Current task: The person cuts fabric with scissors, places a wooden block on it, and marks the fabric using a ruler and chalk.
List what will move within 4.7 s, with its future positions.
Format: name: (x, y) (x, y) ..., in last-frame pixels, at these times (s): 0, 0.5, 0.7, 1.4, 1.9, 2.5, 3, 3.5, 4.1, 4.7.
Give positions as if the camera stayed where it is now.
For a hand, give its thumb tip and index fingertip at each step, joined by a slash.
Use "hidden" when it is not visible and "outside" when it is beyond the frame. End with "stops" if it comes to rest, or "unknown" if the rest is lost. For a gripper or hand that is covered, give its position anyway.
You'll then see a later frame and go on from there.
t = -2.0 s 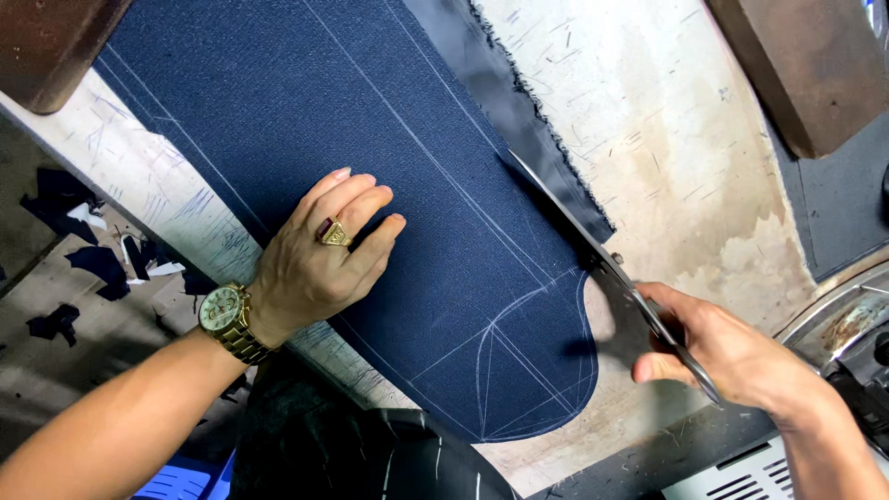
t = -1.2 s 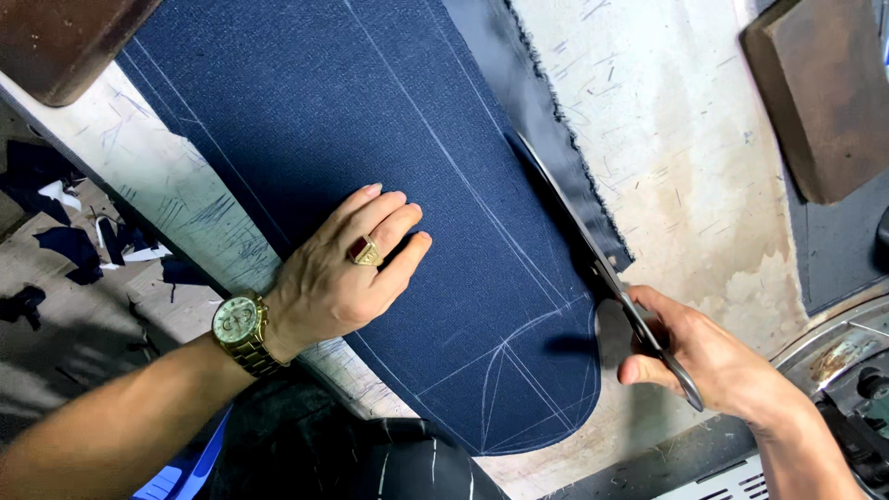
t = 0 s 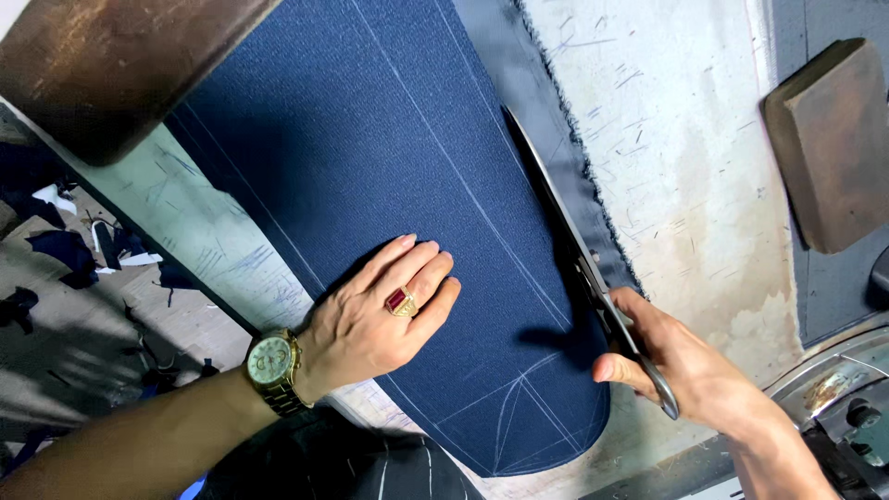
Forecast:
large metal tailor's scissors: (592, 274) (574, 237) (568, 231) (542, 185) (536, 163) (511, 129) (487, 75) (462, 24) (563, 125) (659, 472)
frayed fabric offcut strip: (558, 139) (558, 139) (558, 139) (558, 139) (558, 139) (558, 139) (558, 139) (558, 139) (540, 159) hidden
left hand: (440, 291)/(452, 285) (229, 44)/outside (228, 40)/outside outside unknown
right hand: (595, 371)/(609, 342) (580, 347)/(583, 309) (568, 340)/(587, 308) (545, 300)/(554, 261) (546, 278)/(537, 242) (507, 243)/(515, 214) (466, 194)/(497, 181) (439, 158)/(470, 144) (483, 263)/(506, 221) (598, 475)/(606, 480)

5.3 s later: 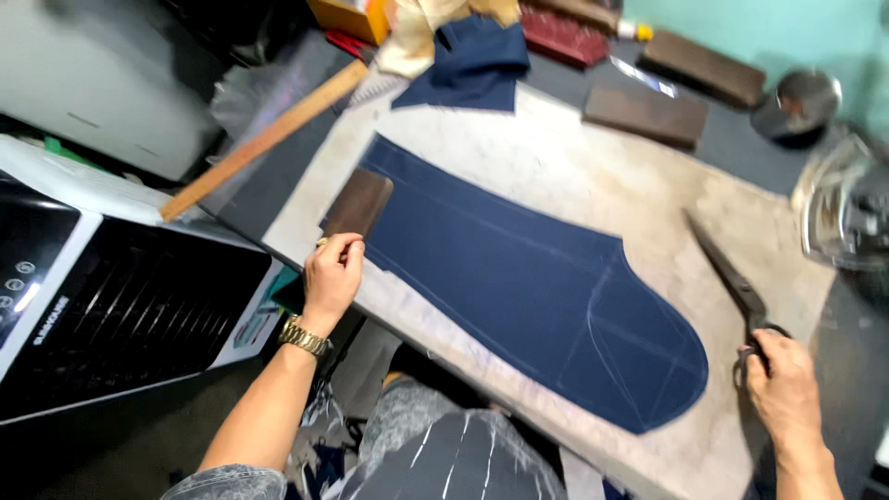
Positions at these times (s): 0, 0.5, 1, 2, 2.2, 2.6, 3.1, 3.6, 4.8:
large metal tailor's scissors: (745, 296) (756, 250) stops
wooden ruler: (264, 140) (317, 194) (395, 273) (649, 331) (649, 330) (628, 336) stops
pink tailor's chalk: hidden outside outside (843, 353) (832, 343) (813, 329) (796, 317) (777, 303) (820, 350)
right hand: (757, 352)/(760, 327) (697, 319)/(705, 312) outside (799, 379)/(795, 383) (785, 369)/(781, 366) (772, 356)/(762, 346) (750, 339)/(747, 327) (731, 321)/(718, 317) (791, 374)/(794, 386)

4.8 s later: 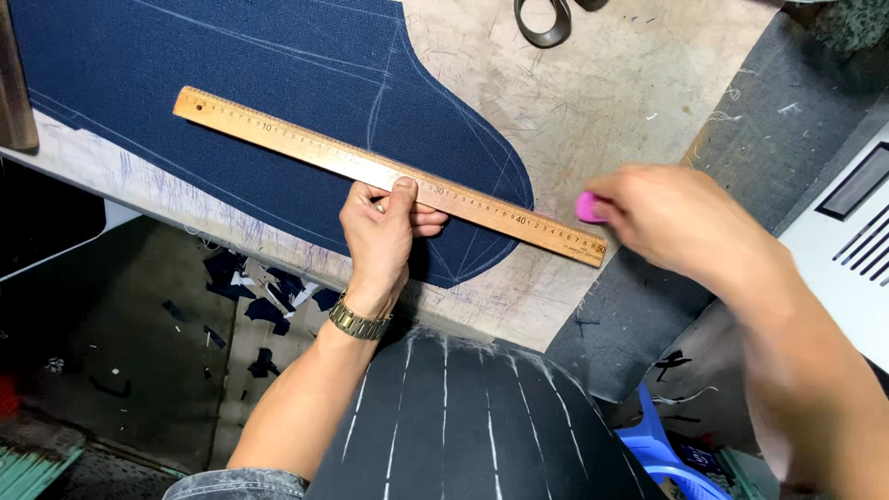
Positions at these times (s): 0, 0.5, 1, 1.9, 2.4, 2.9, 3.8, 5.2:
wooden ruler: (392, 178) (391, 186) (408, 215) (460, 207) (465, 208) (466, 207) (459, 203) (484, 230)
pink tailor's chalk: (590, 208) (579, 212) (590, 256) (676, 263) (682, 270) (683, 271) (700, 270) (537, 313)
left hand: (407, 179)/(397, 187) (417, 199)/(407, 203) (470, 272)/(460, 270) (339, 188)/(336, 189) (253, 133)/(248, 134) (254, 134)/(247, 132) (295, 163)/(286, 152) (414, 217)/(421, 195)
right hand: (601, 217)/(603, 233) (585, 232)/(580, 231) (597, 272)/(598, 270) (666, 272)/(671, 269) (685, 278)/(684, 284) (686, 278)/(685, 284) (703, 275)/(705, 278) (528, 325)/(540, 297)

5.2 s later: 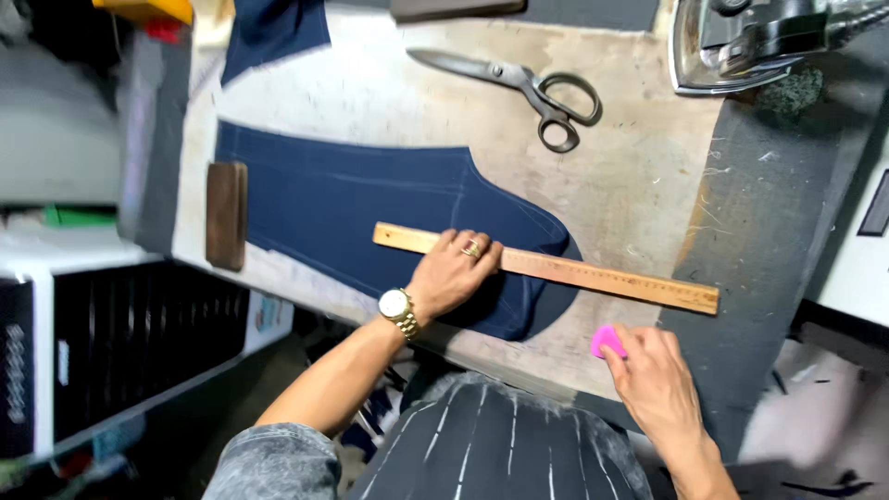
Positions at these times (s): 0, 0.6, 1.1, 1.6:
navy chalk-marked fabric sleeve piece: (382, 211) (384, 227) (388, 225) (359, 215)
dark brown wooden block: (226, 215) (211, 202) (195, 189) (96, 202)
wooden ruler: (545, 267) (327, 60) (320, 72) (320, 72)
pink tailor's chalk: (607, 343) (587, 337) stops
left hand: (491, 260)/(495, 245) (290, 66)/(293, 61) (225, 209)/(184, 185) (262, 246)/(249, 209)
right hand: (601, 354)/(607, 330) (490, 291)/(540, 287) (499, 290)/(542, 294) (329, 238)/(337, 241)

